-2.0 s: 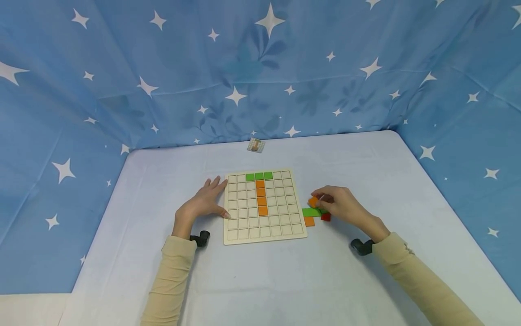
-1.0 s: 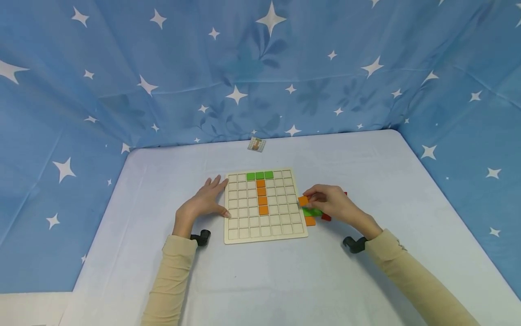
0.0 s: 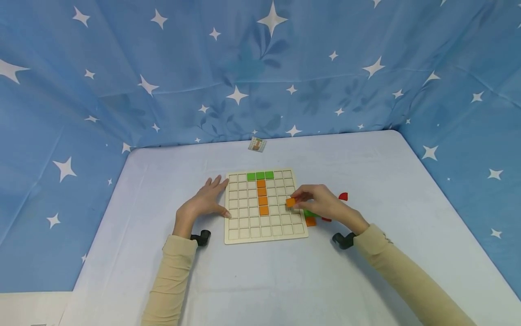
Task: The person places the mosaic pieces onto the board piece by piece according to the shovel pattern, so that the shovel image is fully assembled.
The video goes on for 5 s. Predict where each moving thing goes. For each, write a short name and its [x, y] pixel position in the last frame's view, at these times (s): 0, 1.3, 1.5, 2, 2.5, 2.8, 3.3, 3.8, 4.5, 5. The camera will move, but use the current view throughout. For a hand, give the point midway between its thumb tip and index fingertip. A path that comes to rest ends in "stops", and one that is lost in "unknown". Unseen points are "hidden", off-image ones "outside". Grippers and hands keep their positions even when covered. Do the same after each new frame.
orange square tile: [291, 203] [275, 208] stops
right hand: [297, 205] [279, 209] [277, 210] [279, 211] [279, 211] [280, 209] [291, 210] [304, 215] [312, 223] [314, 228]

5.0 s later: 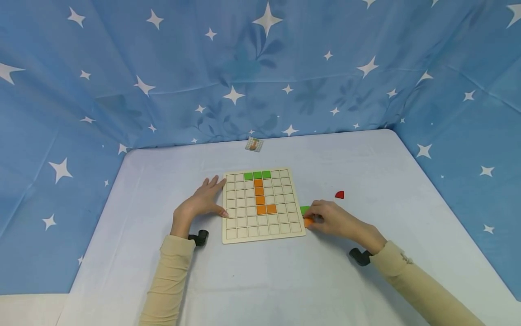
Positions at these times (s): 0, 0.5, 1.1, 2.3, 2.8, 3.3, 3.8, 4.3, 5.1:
orange square tile: [309, 222] [310, 223] [310, 220] [290, 207] [276, 206] [265, 207] [256, 208] [253, 209] [250, 211]
right hand: [311, 226] [313, 225] [315, 221] [297, 209] [283, 207] [271, 208] [261, 209] [256, 210] [254, 211]

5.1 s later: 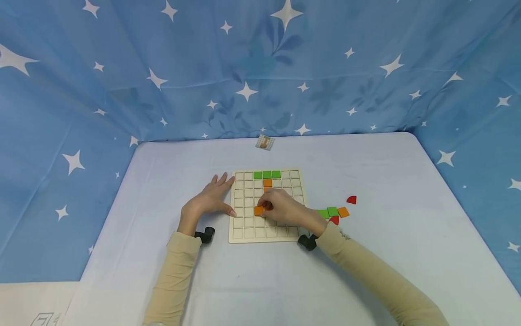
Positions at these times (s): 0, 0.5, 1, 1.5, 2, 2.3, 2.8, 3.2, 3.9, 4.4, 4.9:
right hand: [263, 212] [262, 212] [265, 212] [280, 210] [297, 210] [307, 212] [322, 214] [335, 213] [345, 214] [346, 213] [345, 207]

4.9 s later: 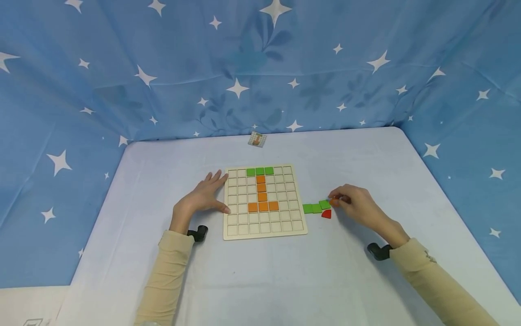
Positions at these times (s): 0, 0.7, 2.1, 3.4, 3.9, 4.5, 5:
orange square tile: [334, 201] [322, 198] [285, 207] [268, 214] stops
right hand: [337, 201] [327, 201] [292, 208] [273, 216] [269, 217] [268, 218] [274, 216]

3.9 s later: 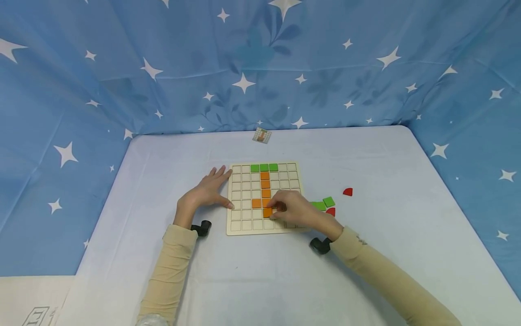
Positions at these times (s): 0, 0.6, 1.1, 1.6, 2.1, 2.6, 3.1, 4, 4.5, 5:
right hand: [273, 214] [272, 215] [279, 213] [293, 212] [311, 208] [315, 208] [315, 208] [318, 202] [317, 202] [313, 204]

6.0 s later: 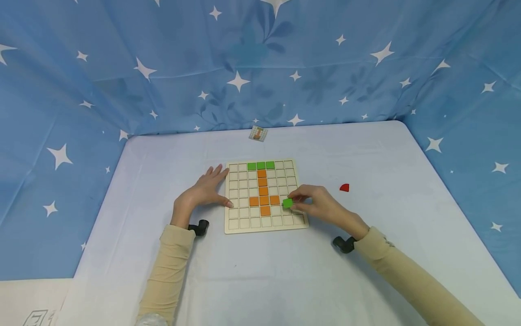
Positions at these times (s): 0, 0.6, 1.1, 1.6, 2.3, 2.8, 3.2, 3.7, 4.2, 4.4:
green square tile: [288, 204] [279, 209] stops
right hand: [294, 205] [285, 210] [280, 212] [281, 212] [280, 213] [284, 211] [295, 209] [306, 208] [315, 204] [317, 203]

